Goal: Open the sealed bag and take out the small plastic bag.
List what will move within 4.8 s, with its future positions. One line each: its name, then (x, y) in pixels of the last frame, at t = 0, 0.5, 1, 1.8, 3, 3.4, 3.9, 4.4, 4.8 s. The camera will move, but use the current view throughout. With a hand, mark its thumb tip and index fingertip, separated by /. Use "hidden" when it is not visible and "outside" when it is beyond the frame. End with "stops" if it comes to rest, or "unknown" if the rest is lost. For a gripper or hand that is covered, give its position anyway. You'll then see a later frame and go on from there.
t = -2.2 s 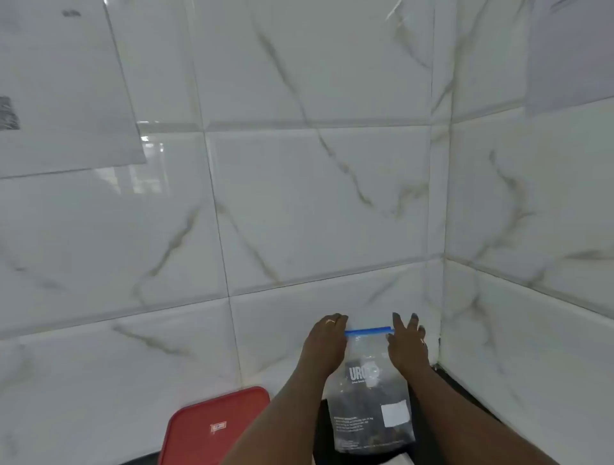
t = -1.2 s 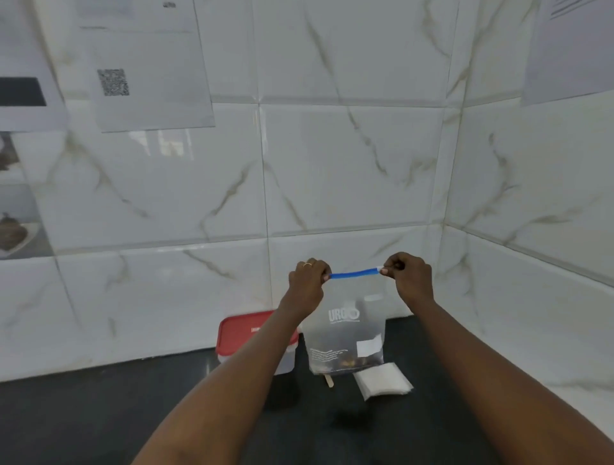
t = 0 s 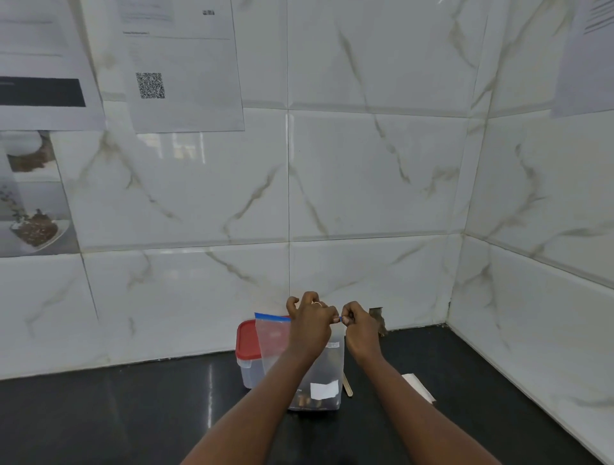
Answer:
small translucent white bag: hidden hidden hidden (400, 386) (420, 375) (404, 377) (407, 397) (404, 420) (411, 417)
left hand: (323, 311)/(334, 308) (260, 309)/(272, 309) (261, 326)/(272, 322) (383, 398)/(384, 397) (413, 374)/(410, 379) (408, 368)/(410, 377) (396, 370)/(404, 379) (400, 387)/(407, 397) (403, 386)/(401, 401)
right hand: (356, 325)/(343, 321) (363, 321)/(351, 315) (361, 320)/(352, 317) (392, 400)/(396, 387) (448, 375)/(457, 361) (401, 385)/(404, 391) (407, 377)/(403, 378) (424, 389)/(417, 392) (431, 385)/(419, 383)

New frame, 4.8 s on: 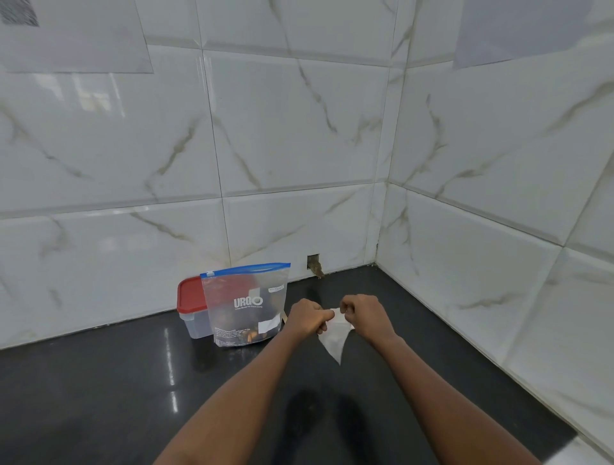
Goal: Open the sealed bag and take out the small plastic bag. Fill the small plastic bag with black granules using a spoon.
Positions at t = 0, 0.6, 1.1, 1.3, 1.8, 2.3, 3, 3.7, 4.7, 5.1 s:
clear zip bag with blue seal: (247, 305) (247, 305) (247, 305) (245, 295) (246, 310) (250, 305) (250, 305) (247, 310) (277, 295) (285, 304)
small translucent white bag: (336, 336) (331, 331) (299, 316) (262, 299) (200, 315) (224, 334) (211, 341) (171, 282) (275, 237) (279, 267)
wooden spoon: (285, 317) (285, 317) (285, 317) (285, 317) (285, 317) (285, 317) (292, 300) (240, 294) (293, 268) (312, 275)
left hand: (330, 313)/(327, 325) (334, 321)/(327, 307) (320, 327)/(305, 303) (277, 301)/(261, 284) (220, 313)/(193, 300) (244, 332)/(219, 319) (225, 340)/(205, 326) (185, 283)/(162, 274) (278, 247)/(276, 237) (282, 277)/(284, 265)
right hand: (352, 309)/(343, 309) (338, 320)/(332, 316) (308, 304)/(304, 307) (295, 272)/(293, 270) (269, 281)/(261, 279) (293, 314)/(295, 310) (299, 312)/(301, 311) (274, 288)/(263, 289) (322, 281)/(309, 279) (337, 295)/(327, 288)

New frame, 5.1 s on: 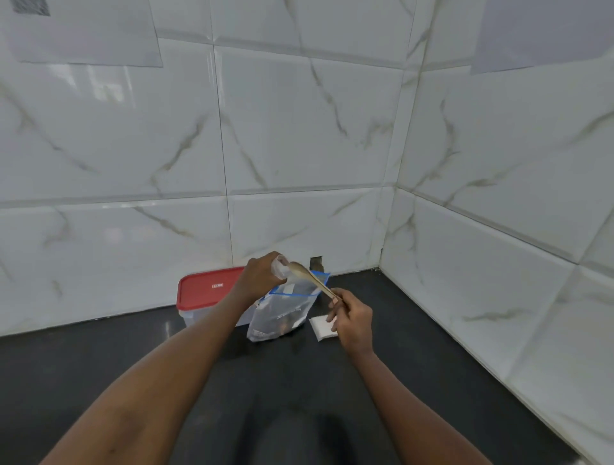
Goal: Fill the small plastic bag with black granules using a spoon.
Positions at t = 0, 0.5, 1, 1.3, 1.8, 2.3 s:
clear zip bag with blue seal: (285, 307) (285, 325) (294, 340) (293, 343) (296, 341) (291, 339)
small translucent white bag: (280, 268) (288, 295) (296, 317) (283, 319) (286, 317) (283, 314)
left hand: (283, 279)/(286, 267) (289, 303)/(291, 287) (304, 329)/(296, 298) (284, 328)/(278, 312) (285, 321)/(284, 307) (289, 319)/(283, 307)
right hand: (338, 301)/(329, 293) (310, 319)/(305, 316) (321, 329)/(314, 328) (316, 337)/(314, 330) (299, 334)/(300, 329) (308, 319)/(298, 327)

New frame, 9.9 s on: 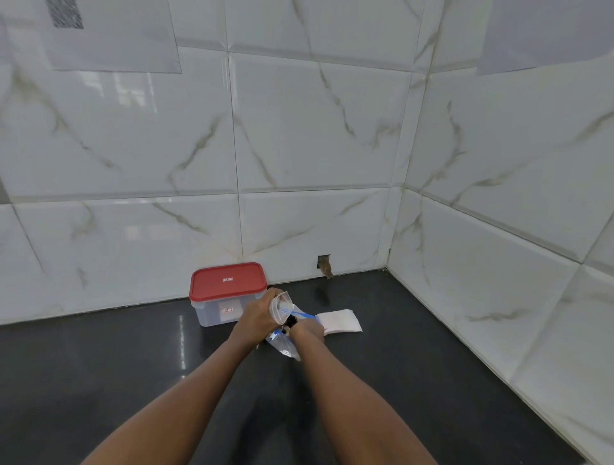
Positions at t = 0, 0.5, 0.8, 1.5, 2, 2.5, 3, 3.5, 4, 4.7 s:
clear zip bag with blue seal: (287, 336) (277, 332) (274, 330) (273, 325) (273, 326) (276, 331) (283, 333) (283, 333) (281, 335) (289, 335)
small translucent white bag: (281, 309) (269, 305) (266, 303) (258, 304) (262, 305) (266, 301) (275, 307) (274, 306) (274, 310) (283, 308)
left hand: (286, 317)/(284, 298) (274, 312)/(273, 293) (270, 313)/(269, 292) (261, 307)/(262, 293) (268, 306)/(266, 295) (269, 309)/(267, 287) (277, 307)/(276, 292) (274, 307)/(273, 289) (278, 313)/(275, 293) (288, 314)/(282, 290)
right hand: (301, 322)/(302, 322) (288, 316)/(287, 316) (268, 314)/(268, 315) (287, 313)/(282, 314) (285, 321)/(285, 324) (279, 325)/(278, 325) (277, 330)/(278, 336) (284, 326)/(284, 330) (270, 331)/(274, 329) (297, 321)/(300, 321)

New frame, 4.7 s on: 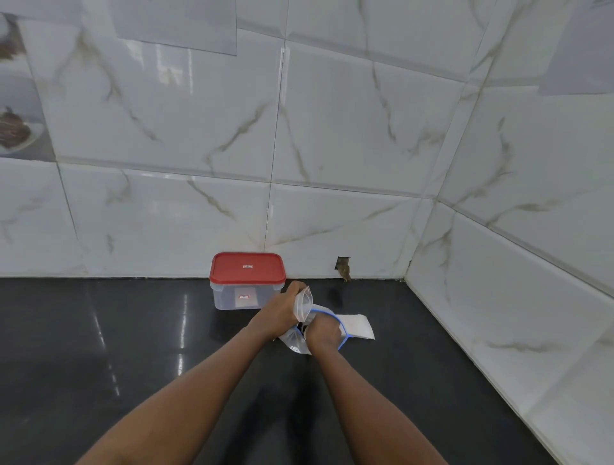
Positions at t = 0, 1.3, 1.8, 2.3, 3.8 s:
clear zip bag with blue seal: (306, 332) (310, 335) (308, 329) (304, 325) (317, 323)
right hand: (315, 319)/(317, 319) (315, 323)/(315, 320) (315, 314)/(307, 315) (310, 318)/(306, 317) (384, 305)/(374, 304)

